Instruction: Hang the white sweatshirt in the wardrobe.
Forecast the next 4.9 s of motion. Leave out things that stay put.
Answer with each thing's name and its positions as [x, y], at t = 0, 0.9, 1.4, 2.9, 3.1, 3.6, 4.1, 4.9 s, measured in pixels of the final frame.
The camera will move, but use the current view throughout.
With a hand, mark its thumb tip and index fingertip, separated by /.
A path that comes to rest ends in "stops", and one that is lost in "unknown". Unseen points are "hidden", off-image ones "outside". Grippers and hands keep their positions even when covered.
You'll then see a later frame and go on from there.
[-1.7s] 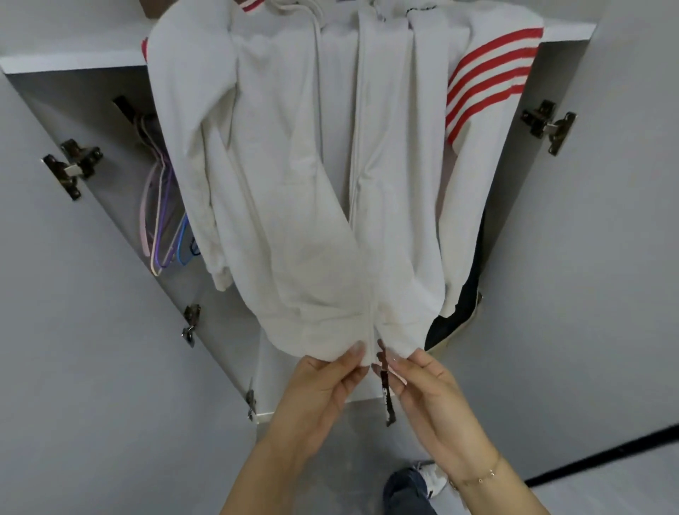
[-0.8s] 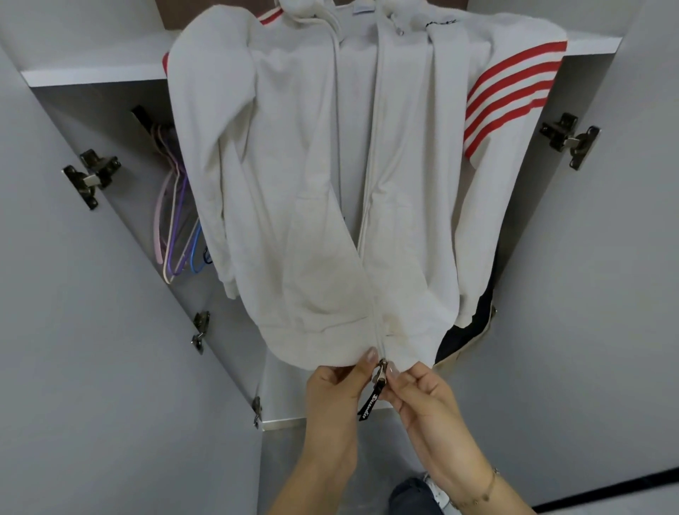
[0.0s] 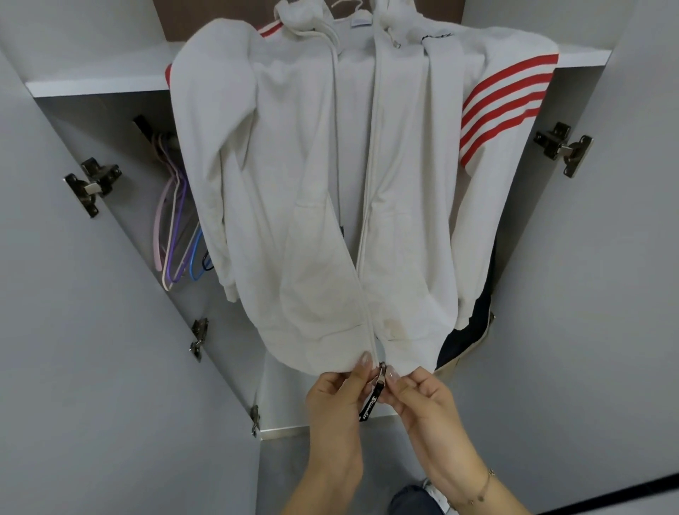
white hooded sweatshirt with red stripes: [352, 181] [356, 180] [356, 188] [353, 190] [358, 171] [364, 127] [366, 100] [333, 98]
white hanger: [355, 11] [355, 11] [355, 11] [355, 11] [355, 11] [355, 11] [355, 11] [344, 3]
left hand: [370, 360]/[374, 366] [384, 373]/[366, 398] [367, 387]/[349, 410] [372, 171]/[355, 172] [376, 179]/[353, 186] [387, 35]/[357, 51] [382, 38]/[353, 53] [267, 25]/[247, 14]
right hand: [386, 376]/[384, 384] [395, 377]/[394, 396] [387, 358]/[386, 384] [367, 80]/[365, 111] [392, 47]/[392, 64] outside outside outside

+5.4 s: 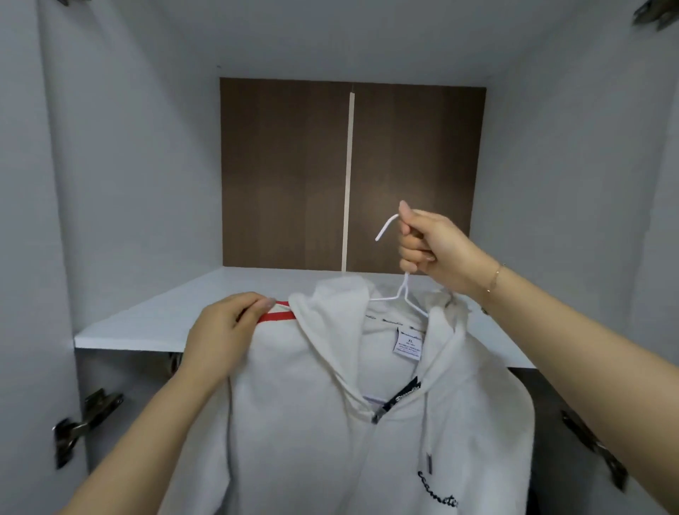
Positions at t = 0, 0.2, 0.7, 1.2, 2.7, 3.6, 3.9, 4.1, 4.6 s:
white hooded sweatshirt with red stripes: [355, 425] [335, 501] outside outside outside outside outside outside outside
white hanger: [403, 289] [397, 344] outside outside outside outside outside outside outside
left hand: [266, 298]/[274, 315] [218, 345]/[233, 360] outside outside outside outside outside outside [347, 497]/[352, 502]
right hand: [399, 205]/[407, 231] [393, 239]/[404, 277] [354, 413]/[361, 472] outside outside outside outside outside outside

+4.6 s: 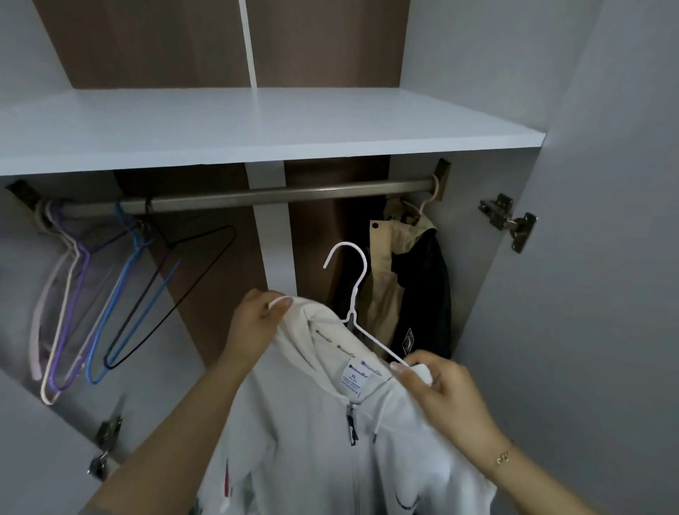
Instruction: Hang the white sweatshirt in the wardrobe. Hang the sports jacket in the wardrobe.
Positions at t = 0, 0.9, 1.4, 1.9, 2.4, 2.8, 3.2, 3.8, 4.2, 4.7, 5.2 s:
white hooded sweatshirt with red stripes: [345, 435] [382, 308] [407, 396] stops
white hanger: [351, 315] [393, 218] stops
left hand: [288, 300]/[293, 302] [336, 274]/[341, 264] [395, 313]/[403, 302] outside unknown
right hand: [393, 363]/[401, 381] [398, 265]/[402, 263] [444, 337]/[438, 319] outside unknown

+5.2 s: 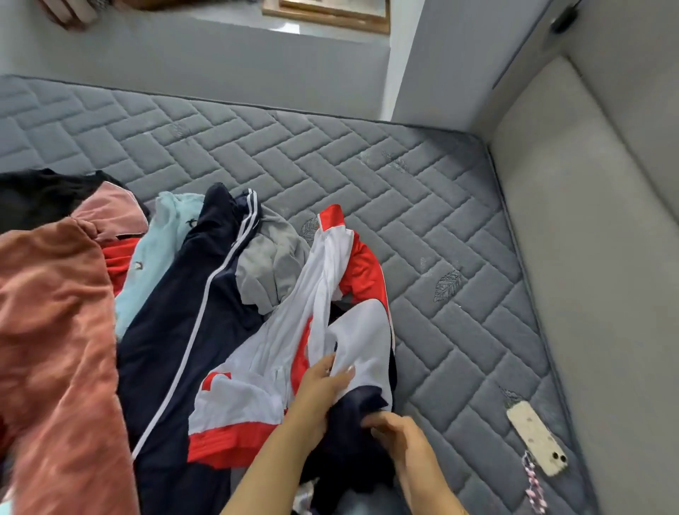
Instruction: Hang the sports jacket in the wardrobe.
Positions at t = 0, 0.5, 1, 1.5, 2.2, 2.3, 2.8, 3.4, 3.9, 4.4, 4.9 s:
navy and white sports jacket: [355, 398] [319, 486] outside outside hidden hidden hidden hidden hidden hidden hidden
left hand: [356, 371]/[359, 358] outside unknown
right hand: [381, 421]/[357, 427] outside unknown

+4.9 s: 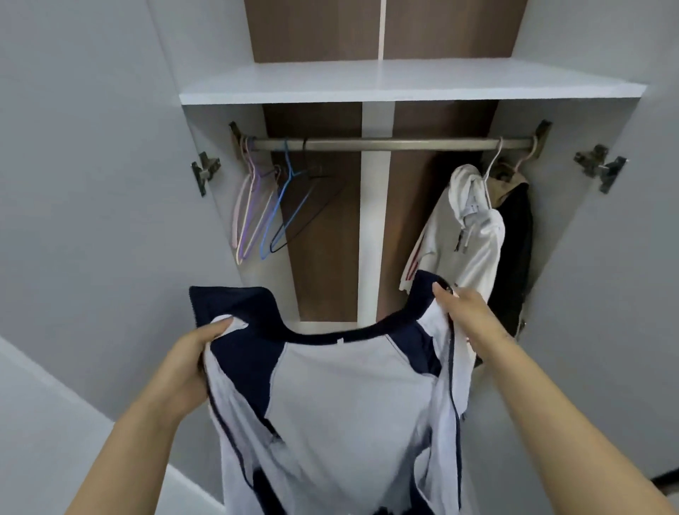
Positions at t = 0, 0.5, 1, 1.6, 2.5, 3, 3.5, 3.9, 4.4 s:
navy and white sports jacket: [339, 409] [297, 309] [277, 263] [290, 262] [275, 303] [283, 357] [325, 442] [338, 410] [308, 303]
dark purple wire hanger: [308, 202] [308, 202] [308, 202] [334, 204] [360, 276] [385, 389] [374, 410] [378, 344] [379, 161]
left hand: [235, 325]/[252, 322] [247, 229]/[265, 238] [253, 222]/[269, 234] [272, 227]/[283, 239] [239, 253]/[240, 253] [282, 290]/[291, 276] [316, 373]/[338, 363] [307, 292]/[316, 301] [283, 170]/[298, 190]
right hand: [432, 283]/[435, 304] [337, 285]/[345, 293] [287, 194]/[288, 198] [326, 185]/[325, 186] [359, 245]/[360, 264] [373, 349]/[376, 382] [377, 359]/[370, 400] [470, 337]/[446, 341] [337, 380]/[348, 367]

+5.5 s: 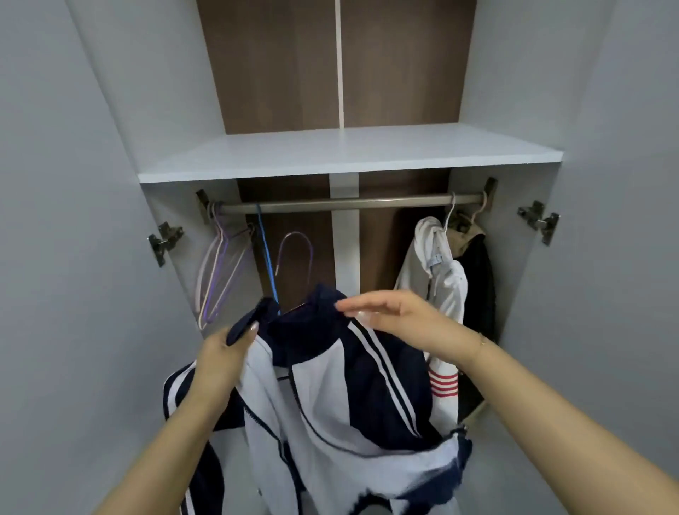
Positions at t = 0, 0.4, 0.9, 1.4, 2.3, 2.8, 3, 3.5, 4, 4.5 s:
navy and white sports jacket: [324, 409] [325, 368] [345, 330] [358, 166] [369, 205] [360, 224] [353, 231] [353, 231] [353, 231] [346, 226]
dark purple wire hanger: [297, 303] [342, 291] [326, 232] outside hidden hidden hidden hidden hidden hidden
left hand: [255, 323]/[252, 342] [276, 287]/[270, 304] [251, 212]/[255, 226] [305, 68]/[298, 40] [325, 136]/[319, 134] [338, 162]/[345, 153] [334, 197]/[341, 177] [351, 356]/[353, 355] [341, 340]/[344, 340] [348, 354]/[352, 354]
right hand: [358, 320]/[339, 307] [390, 321]/[409, 339] [368, 252]/[394, 267] [400, 29]/[420, 71] [388, 121]/[398, 120] [392, 154]/[387, 152] [397, 200]/[391, 181] [389, 337]/[380, 333] [376, 364]/[384, 354] [373, 359]/[373, 363]

